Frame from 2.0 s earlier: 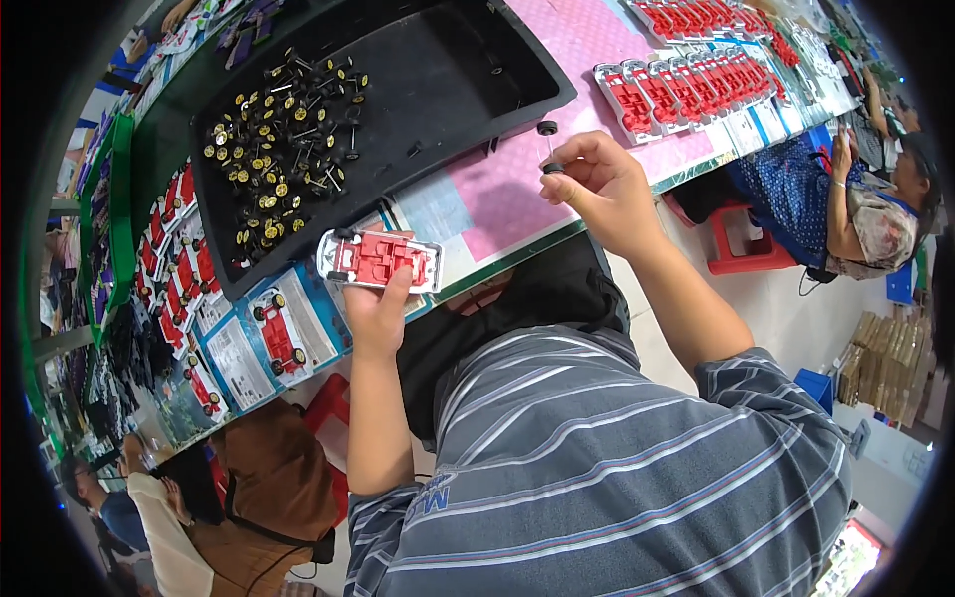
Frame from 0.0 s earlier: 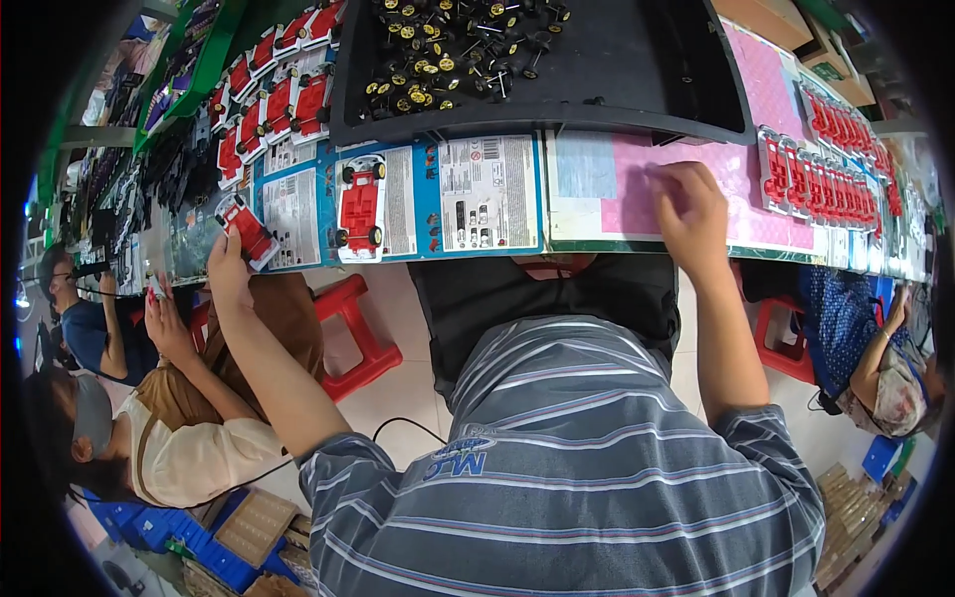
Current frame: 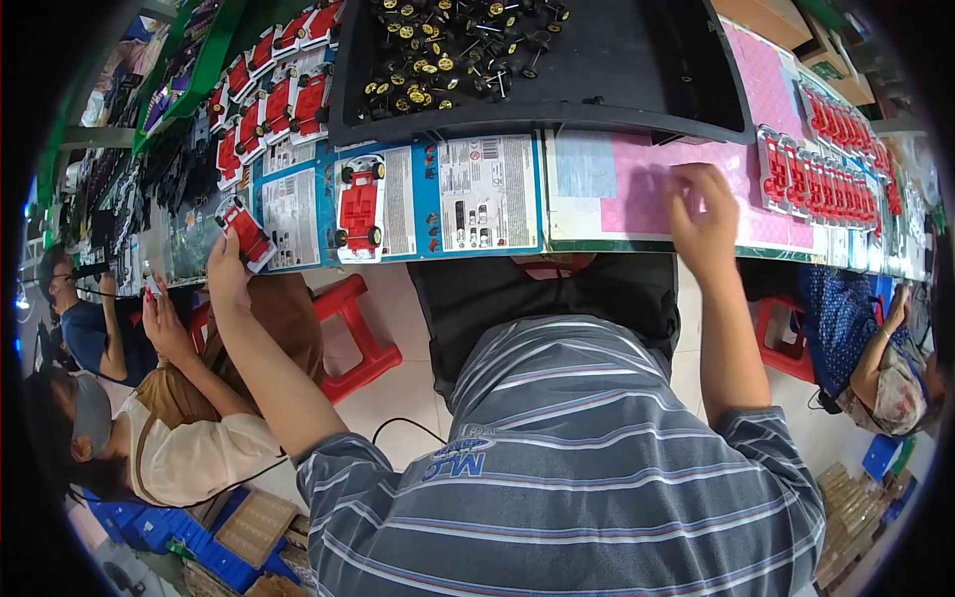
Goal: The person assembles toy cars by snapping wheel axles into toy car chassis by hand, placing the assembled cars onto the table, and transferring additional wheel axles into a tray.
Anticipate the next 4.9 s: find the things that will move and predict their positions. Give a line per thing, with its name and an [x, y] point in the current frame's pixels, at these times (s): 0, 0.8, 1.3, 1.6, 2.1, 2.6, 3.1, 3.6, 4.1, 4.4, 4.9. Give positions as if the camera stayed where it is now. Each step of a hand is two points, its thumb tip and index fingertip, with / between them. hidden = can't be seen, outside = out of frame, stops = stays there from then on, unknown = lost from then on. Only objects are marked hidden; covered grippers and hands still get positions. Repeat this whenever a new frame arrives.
red and white toy car chassis: [773, 169] [780, 175] [648, 242] [581, 183] [592, 184] [594, 190] stops
black wheel axle: hidden hidden hidden hidden [734, 64] [756, 135] [760, 134] [764, 133] [669, 220] [661, 216] [651, 216]
left hand: [229, 229]/[238, 223] [519, 242]/[504, 211] [646, 251]/[648, 212] [561, 178]/[568, 146] [576, 185]/[580, 150] [587, 194]/[590, 156] [593, 199]/[596, 163] [591, 199]/[594, 157] [611, 210]/[604, 163] stops
right hand: [677, 191]/[679, 175] [772, 213]/[779, 199] [739, 277]/[747, 275] [718, 55]/[729, 53] [728, 56]/[730, 49] [749, 137]/[755, 128] [716, 124]/[734, 108] [750, 125]/[764, 130] [630, 244]/[651, 187] [630, 241]/[645, 179] [700, 90]/[710, 66]

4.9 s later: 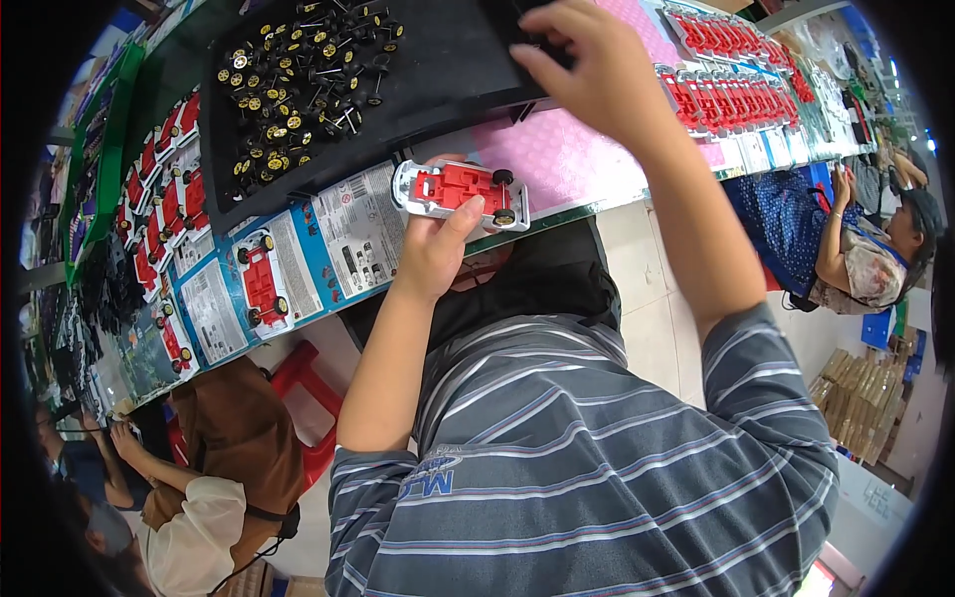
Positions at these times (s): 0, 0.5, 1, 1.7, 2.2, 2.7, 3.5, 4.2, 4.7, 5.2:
red and white toy car chassis: [461, 193] [456, 196] [465, 190] [263, 313] [186, 334] [192, 312] stops
red and white toy car chassis: [679, 100] [679, 100] [679, 100] [679, 100] [679, 100] [679, 100] [499, 241] [418, 214] [428, 208] [445, 201]
black wheel axle: [503, 197] [501, 199] [424, 246] [326, 315] [219, 339] [213, 340] [200, 343] stops
black wheel axle: hidden hidden [436, 189] [245, 311] [172, 320] [177, 311] [188, 291] stops
black wheel axle: hidden hidden hidden hidden hidden hidden [615, 49] [626, 118] [473, 216] [476, 213]
left hand: [475, 202]/[461, 160] [471, 203]/[462, 162] [491, 221]/[487, 186] [271, 334]/[249, 287] [180, 335]/[181, 322] [176, 344]/[172, 349] [456, 232]/[486, 165] [401, 198]/[411, 163] [446, 215]/[413, 166] [441, 204]/[423, 163]
right hand: [531, 53]/[536, 25] [502, 17]/[498, 9] [444, 223]/[452, 176] [548, 137]/[555, 131] [551, 141]/[556, 135] [666, 138]/[675, 126] [674, 222]/[684, 180] [610, 134]/[632, 113] [476, 254]/[476, 185] [372, 80]/[380, 43]

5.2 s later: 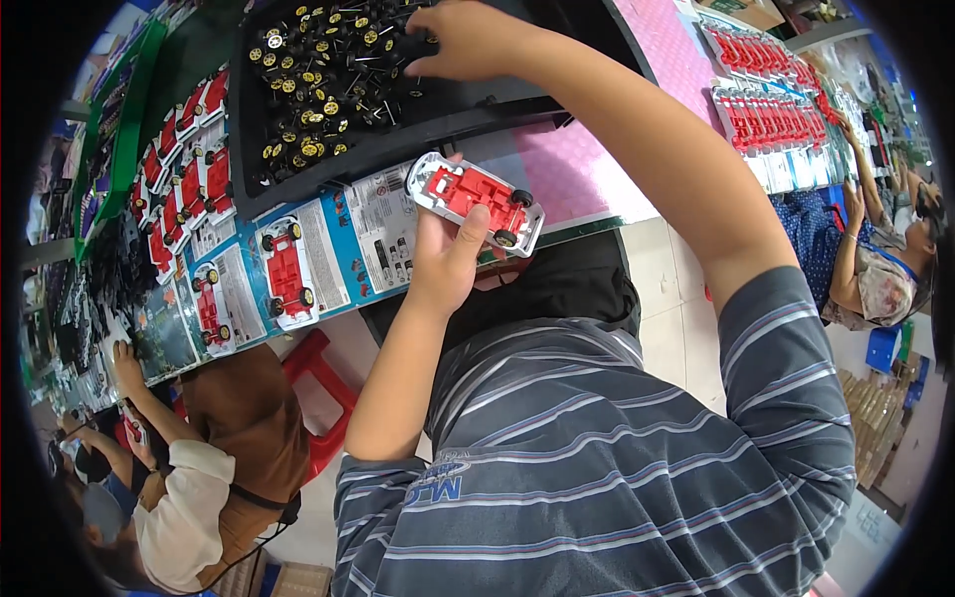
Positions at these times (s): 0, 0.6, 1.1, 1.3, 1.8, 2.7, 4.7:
red and white toy car chassis: [475, 201] [484, 206] [487, 213] [469, 228] [222, 343] [239, 298] [239, 298]
red and white toy car chassis: [731, 118] [731, 118] [731, 118] [731, 118] [731, 118] [731, 118] [475, 209]
black wheel axle: [513, 218] [517, 230] [520, 248] [509, 253] [240, 364] [235, 326] [235, 326]
black wheel axle: hidden [480, 174] [458, 186] [432, 209] [193, 318] [245, 268] [245, 268]
left hand: [478, 207]/[458, 163] [495, 218]/[476, 170] [508, 229]/[492, 194] [493, 249]/[464, 196] [196, 341]/[203, 322] [216, 330]/[205, 317] [489, 206]/[478, 169]
right hand: [408, 74]/[416, 37] [471, 203]/[495, 160] [459, 211]/[472, 149] [487, 194]/[498, 152] [539, 172]/[539, 161] [723, 165]/[729, 140] [545, 242]/[549, 182]

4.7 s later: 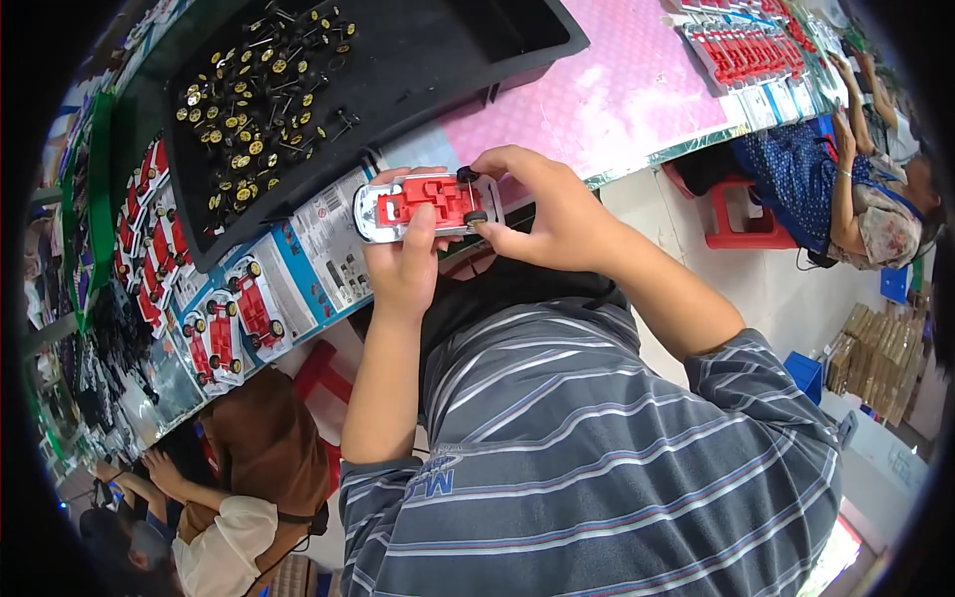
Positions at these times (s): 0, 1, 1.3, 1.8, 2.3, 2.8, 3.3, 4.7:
red and white toy car chassis: [425, 206] [418, 206] [438, 209] [436, 219] [435, 219] [427, 222] [407, 238] [180, 367]
black wheel axle: [472, 197] [453, 203] [482, 228] [480, 238] [482, 238] [470, 227] [445, 238] hidden
black wheel axle: hidden [334, 61] [382, 193] [392, 206] [396, 218] [382, 222] [358, 245] hidden
left hand: [420, 208]/[408, 169] [402, 212]/[388, 178] [437, 229]/[423, 183] [438, 242]/[416, 185] [439, 241]/[428, 188] [417, 244]/[409, 186] [419, 257]/[381, 207] [168, 381]/[154, 373]
right hand: [490, 231]/[481, 168] [341, 47]/[343, 35] [392, 172]/[388, 156] [400, 190]/[405, 175] [402, 199]/[408, 181] [448, 235]/[430, 174] [453, 273]/[418, 197] [684, 86]/[694, 70]

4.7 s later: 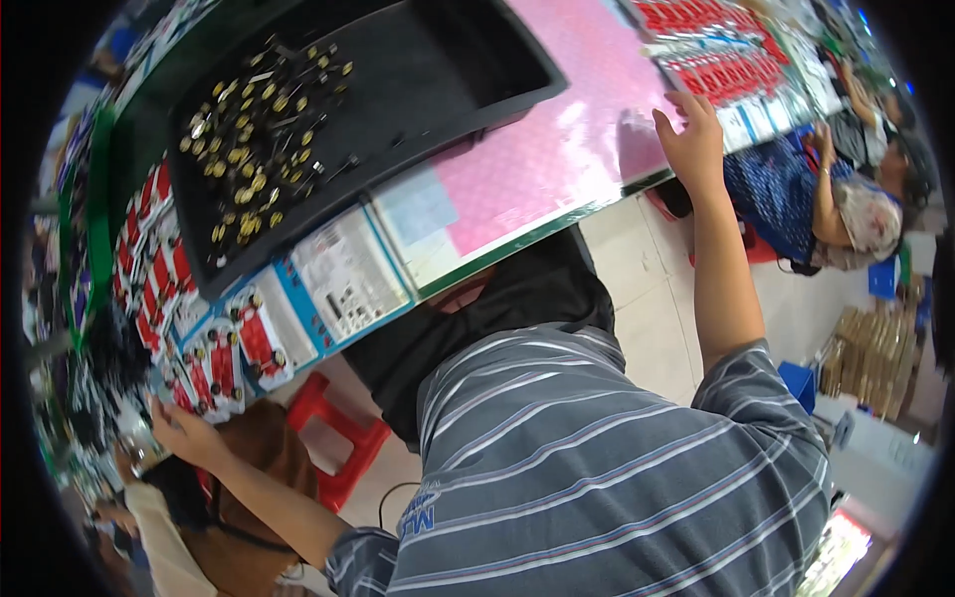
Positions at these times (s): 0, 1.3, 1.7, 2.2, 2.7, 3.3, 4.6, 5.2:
red and white toy car chassis: [688, 81] [476, 205] [490, 186] [463, 197] [439, 211] [422, 229] [391, 244] [405, 238]
black wheel axle: hidden outside outside outside [586, 65] [483, 212] [410, 250] hidden
black wheel axle: hidden hidden hidden hidden hidden hidden [380, 95] [363, 261]
black wheel axle: hidden outside outside [485, 2] [521, 8] stops
left hand: [166, 406]/[151, 397] [457, 234]/[429, 196] [421, 229]/[400, 196] [423, 226]/[404, 193] [435, 222]/[419, 186] [446, 241]/[441, 204] [379, 258]/[392, 215] [448, 267]/[435, 241]
right hand: [661, 114]/[670, 98] [560, 47]/[565, 31] [439, 10]/outside [486, 14]/outside [580, 74]/[582, 56] [470, 263]/[469, 177] [367, 107]/[388, 82] [380, 297]/[370, 229]

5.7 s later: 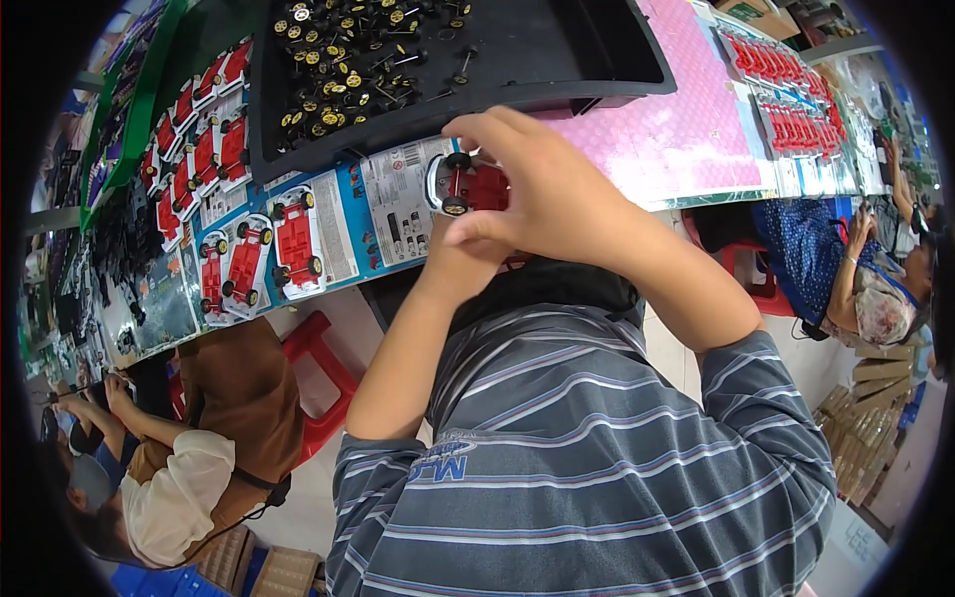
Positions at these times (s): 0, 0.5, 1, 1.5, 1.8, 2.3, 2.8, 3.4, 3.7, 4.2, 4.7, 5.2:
red and white toy car chassis: [485, 187] [214, 305] [183, 295] [189, 277] [189, 277] [189, 277] [189, 277] [189, 277] [189, 277] hidden hidden hidden
red and white toy car chassis: [777, 128] [777, 128] [777, 128] [776, 123] [737, 138] [534, 184] [518, 175] [513, 184] [489, 195] [478, 190] [477, 198] [488, 196]
black wheel axle: [457, 184] [181, 304] hidden hidden hidden hidden hidden hidden hidden hidden hidden hidden
black wheel axle: [635, 15] [635, 15] [635, 15] [635, 15] [635, 15] [635, 15] [679, 64] [566, 183] [534, 193] [521, 189] [520, 195] hidden
black wheel axle: [466, 66] [466, 66] [466, 66] [466, 66] [466, 66] [466, 66] [466, 66] [466, 66] [466, 66] [483, 77] [509, 95] [467, 189]
left hand: [518, 230]/[503, 188] [199, 321]/[197, 291] [168, 299]/[176, 288] [170, 267]/[160, 263] [503, 218]/[501, 212] [537, 195]/[531, 173] [540, 191]/[523, 154] [534, 201]/[526, 166] [521, 210]/[508, 175] [502, 204]/[502, 165] [504, 212]/[505, 176] [507, 210]/[520, 211]
right hand: [459, 229]/[462, 137] [616, 143]/[615, 132] [690, 117]/[697, 112] [769, 150]/[778, 142] [739, 169]/[743, 169] [671, 66]/[673, 53] [664, 69]/[667, 68] [545, 224]/[571, 181] [526, 243]/[539, 189] [443, 79]/[457, 49] [512, 139]/[497, 116] [471, 224]/[450, 164]

